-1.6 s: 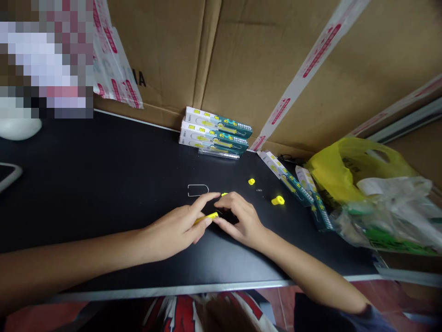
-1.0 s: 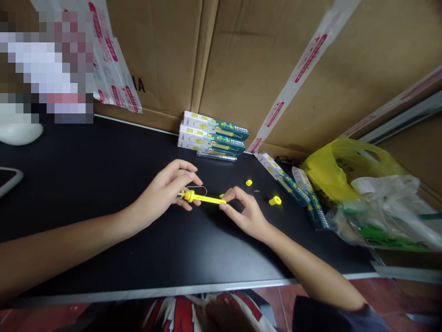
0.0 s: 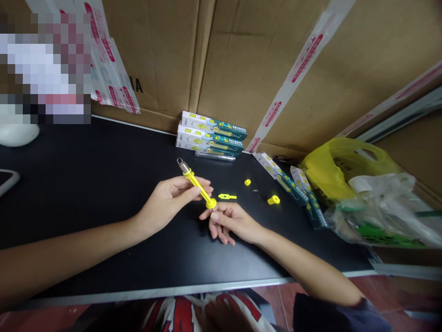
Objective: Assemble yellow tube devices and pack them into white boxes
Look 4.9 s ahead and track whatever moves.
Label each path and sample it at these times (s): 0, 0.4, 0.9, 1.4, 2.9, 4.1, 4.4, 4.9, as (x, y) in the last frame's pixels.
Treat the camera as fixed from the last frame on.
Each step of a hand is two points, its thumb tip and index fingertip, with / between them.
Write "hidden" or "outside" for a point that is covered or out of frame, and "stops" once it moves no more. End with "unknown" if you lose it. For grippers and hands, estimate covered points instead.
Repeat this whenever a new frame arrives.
yellow scale rod with metal spring and hook: (199, 186) (196, 188) (194, 188) (196, 193) (189, 225) (186, 224) stops
flat yellow connector with stem: (227, 196) (227, 196) (227, 196) (227, 196) (221, 197) (216, 201) stops
left hand: (205, 186)/(209, 184) (200, 183)/(203, 173) (199, 183)/(201, 173) (203, 188)/(204, 182) (207, 207)/(209, 206) (208, 206)/(202, 215) stops
right hand: (210, 213)/(202, 220) (209, 214)/(201, 216) (207, 225)/(200, 224) (217, 208)/(214, 210) (220, 202)/(224, 201) (216, 207)/(223, 208) (217, 205)/(223, 209) (215, 208)/(223, 208)

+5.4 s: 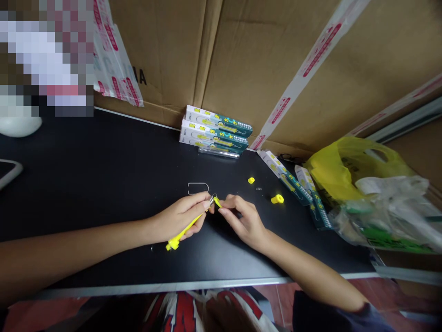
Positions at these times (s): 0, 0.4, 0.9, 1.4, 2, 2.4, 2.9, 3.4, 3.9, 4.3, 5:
yellow scale rod with metal spring and hook: (189, 226) (188, 226) (187, 231) (186, 234) (192, 230) (195, 231) (194, 232) (193, 233) (193, 236) (197, 232) (207, 221)
flat yellow connector with stem: (218, 202) (218, 202) (222, 206) (225, 203) (228, 195) (221, 185) (222, 187) (224, 189) (225, 193) (226, 191) (232, 181)
clear plastic tube: (219, 152) (219, 152) (219, 152) (219, 152) (219, 152) (219, 152) (219, 152) (254, 146) (253, 161) (245, 167) (238, 174)
left hand: (212, 201)/(209, 213) (212, 202)/(211, 216) (214, 208)/(211, 225) (215, 213)/(210, 230) (215, 205)/(219, 213) (215, 204)/(222, 199) (216, 206)/(223, 201) (217, 210)/(224, 204) (217, 214)/(224, 208) (218, 210)/(219, 208) (217, 213)/(215, 194)
right hand: (220, 210)/(219, 213) (222, 212)/(218, 213) (222, 208)/(221, 205) (226, 199)/(230, 205) (232, 193)/(231, 196) (233, 180)/(228, 172) (230, 159)/(227, 155) (242, 158)/(247, 155) (244, 171)/(246, 168) (233, 184)/(232, 173) (225, 197)/(220, 184)

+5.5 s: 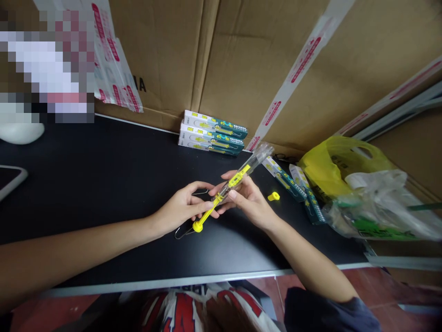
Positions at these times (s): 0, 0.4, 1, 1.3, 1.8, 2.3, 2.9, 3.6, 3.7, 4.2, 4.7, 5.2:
yellow scale rod with metal spring and hook: (209, 211) (224, 194) (226, 191) (223, 194) (225, 193) (223, 193) (223, 191) (225, 190) (225, 191) (225, 192) (223, 193) (221, 190)
flat yellow connector with stem: (238, 176) (258, 162) (257, 155) (253, 161) (254, 158) (250, 159) (251, 159) (259, 155) (259, 154) (264, 159) (259, 161) (260, 165)
clear plastic tube: (243, 172) (261, 159) (247, 167) (241, 173) (241, 172) (237, 176) (237, 174) (241, 172) (241, 173) (242, 178) (238, 179) (236, 179)
left hand: (217, 203)/(214, 192) (215, 215)/(211, 201) (217, 209)/(212, 203) (216, 211)/(207, 201) (216, 208)/(211, 200) (215, 209)/(207, 196) (211, 211)/(211, 195) (210, 205)/(206, 214) (210, 205)/(206, 214) (206, 206)/(205, 210) (205, 208)/(204, 212) (211, 201)/(205, 197)
right hand: (229, 193)/(224, 178) (245, 173)/(243, 163) (234, 186)/(228, 175) (228, 192)/(222, 181) (229, 189)/(224, 178) (226, 191)/(222, 181) (226, 189)/(223, 180) (229, 187)/(226, 178) (228, 189)/(225, 180) (225, 193)/(227, 184) (222, 196)/(225, 187) (223, 191)/(224, 183)

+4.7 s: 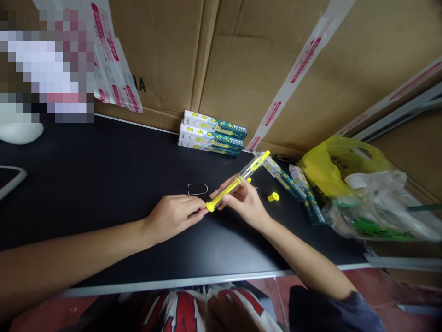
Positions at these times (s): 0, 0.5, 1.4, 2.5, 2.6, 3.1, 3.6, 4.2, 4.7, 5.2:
yellow scale rod with metal spring and hook: (223, 194) (221, 191) (203, 175) (206, 182) stops
flat yellow connector with stem: (258, 161) (260, 166) (246, 168) (245, 185) (245, 185) (244, 186) (244, 186) (245, 182) (245, 185) (244, 187)
clear plastic tube: (238, 180) (236, 180) (220, 172) (220, 183) (220, 183) (220, 183) (220, 184) (220, 181) (219, 183) (220, 184)
long yellow flanged plug: (274, 196) (274, 196) (274, 196) (274, 196) (274, 196) (274, 196) (274, 196) (274, 196) (271, 187) (267, 186)
left hand: (205, 208)/(203, 212) (210, 202)/(205, 197) (192, 174)/(195, 179) (196, 179)/(197, 184) stops
right hand: (222, 197)/(225, 188) (222, 192)/(223, 183) (259, 190)/(258, 185) (259, 186)/(264, 185) (259, 187)/(265, 185) (257, 189)/(261, 188) (254, 190)/(255, 187) (269, 181)/(270, 178) (268, 191)/(270, 189) (265, 193)/(265, 183)

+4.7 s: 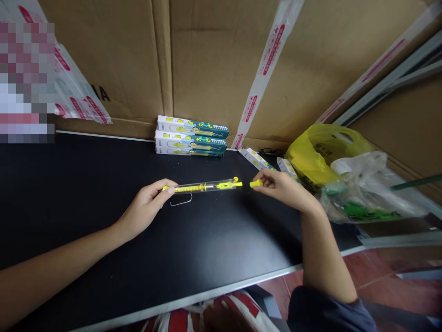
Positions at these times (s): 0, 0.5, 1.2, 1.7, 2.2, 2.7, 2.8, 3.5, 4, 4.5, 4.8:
long yellow flanged plug: (256, 184) (249, 184) (247, 185) (243, 186) (240, 185) (237, 184) (237, 184) (234, 190) (235, 188) (233, 186) (236, 185)
right hand: (254, 189)/(256, 186) (247, 192)/(248, 182) (245, 193)/(246, 183) (241, 195)/(245, 184) (240, 193)/(243, 181) (241, 192)/(242, 179) (241, 192)/(242, 180) (240, 184)/(244, 195) (240, 183)/(242, 196) (237, 191)/(239, 188) (240, 191)/(241, 187)

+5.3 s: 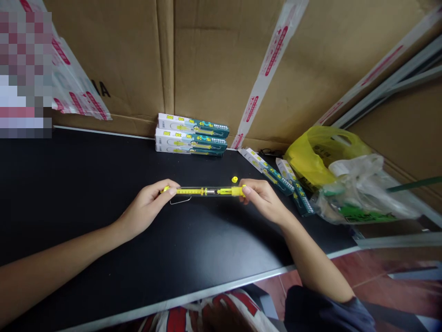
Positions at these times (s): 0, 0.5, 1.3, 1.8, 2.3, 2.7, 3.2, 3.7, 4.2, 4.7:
long yellow flanged plug: (238, 191) (238, 184) (235, 187) (233, 184) (233, 185) (234, 186) (233, 186) (234, 188) stops
short yellow cap nut: (235, 180) (235, 180) (235, 180) (240, 182) (246, 184) (246, 185) (244, 185) (245, 187) (245, 188) (242, 190)
right hand: (241, 187)/(244, 203) (239, 192)/(236, 179) (248, 182)/(242, 175) (238, 183)/(233, 179) (244, 190)/(248, 182) (244, 191)/(247, 184) (242, 189)/(244, 185) (244, 181)/(243, 192) (245, 180)/(243, 196) (240, 184)/(242, 198)

